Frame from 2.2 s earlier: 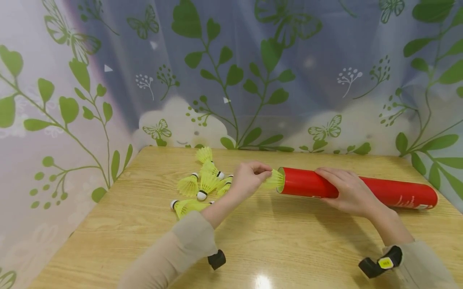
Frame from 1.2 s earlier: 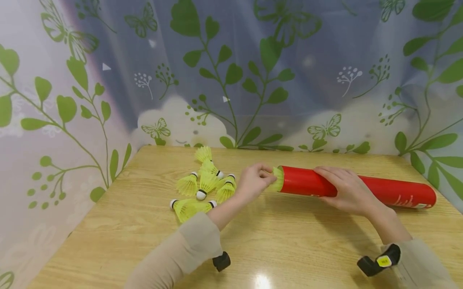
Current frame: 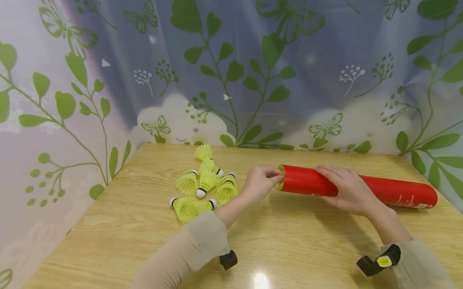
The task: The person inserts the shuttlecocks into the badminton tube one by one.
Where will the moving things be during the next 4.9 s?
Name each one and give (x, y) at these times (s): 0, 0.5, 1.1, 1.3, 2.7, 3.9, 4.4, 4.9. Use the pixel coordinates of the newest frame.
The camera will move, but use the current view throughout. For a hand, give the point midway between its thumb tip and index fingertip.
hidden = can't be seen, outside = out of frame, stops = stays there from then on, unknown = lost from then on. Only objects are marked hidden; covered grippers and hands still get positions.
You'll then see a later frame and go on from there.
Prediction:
yellow shuttlecock: (200, 209) (200, 209) (200, 209) (200, 209) (200, 209) (201, 213) (209, 206) (230, 189)
left hand: (281, 176) (283, 177) (283, 179) (284, 178) (215, 191) (200, 202) (206, 195) (224, 180)

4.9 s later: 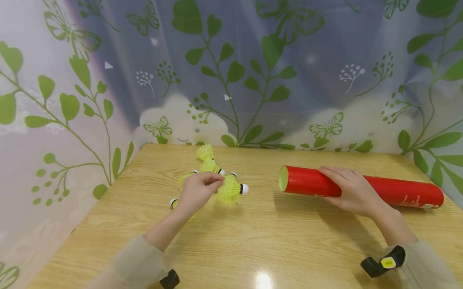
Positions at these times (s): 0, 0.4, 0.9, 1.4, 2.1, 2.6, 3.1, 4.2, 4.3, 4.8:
yellow shuttlecock: (231, 188) (247, 182) (266, 178) (273, 177) (279, 179) (279, 179) (280, 179) (283, 180) (283, 180) hidden
left hand: (225, 180) (240, 174) (259, 170) (268, 169) (275, 172) (274, 175) (276, 176) (285, 177) stops

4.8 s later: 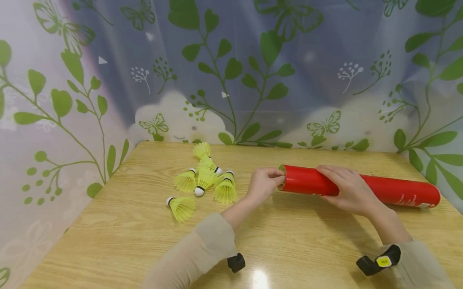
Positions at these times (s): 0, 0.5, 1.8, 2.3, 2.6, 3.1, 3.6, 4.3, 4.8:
yellow shuttlecock: (182, 207) (182, 207) (182, 207) (182, 207) (182, 209) (182, 206) (183, 203) (196, 198) (211, 189)
left hand: (283, 176) (283, 178) (214, 185) (191, 189) (187, 193) (183, 194) (179, 192) (194, 184) (209, 178)

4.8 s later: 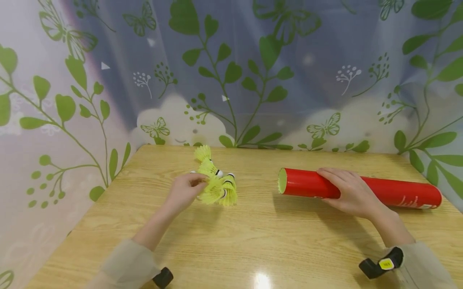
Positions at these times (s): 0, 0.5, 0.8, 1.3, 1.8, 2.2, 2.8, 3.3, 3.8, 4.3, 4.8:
yellow shuttlecock: (212, 191) (227, 187) (236, 184) (255, 180) (267, 179) (274, 181) (277, 183) (279, 182) (281, 182) stops
left hand: (210, 180) (223, 176) (230, 174) (248, 172) (259, 172) (267, 175) (271, 175) (271, 177) (275, 177) (278, 177) (280, 176)

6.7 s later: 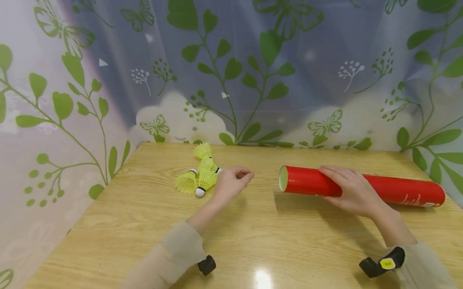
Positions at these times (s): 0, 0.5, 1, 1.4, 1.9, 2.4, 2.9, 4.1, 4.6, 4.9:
yellow shuttlecock: (187, 181) (187, 181) (187, 181) (189, 181) (187, 180) (180, 179) (184, 168) (242, 173) (263, 177) (268, 179)
left hand: (252, 172) (220, 170) (194, 171) (189, 172) (186, 172) (179, 168) (181, 163) (237, 168) (258, 171) (264, 173)

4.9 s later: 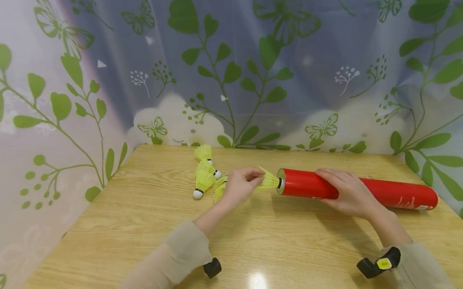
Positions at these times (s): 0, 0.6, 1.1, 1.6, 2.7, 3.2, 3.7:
yellow shuttlecock: (269, 180) (277, 180) (279, 181) (278, 182) (281, 181) hidden hidden
left hand: (263, 175) (272, 174) (276, 173) (275, 179) (281, 179) stops

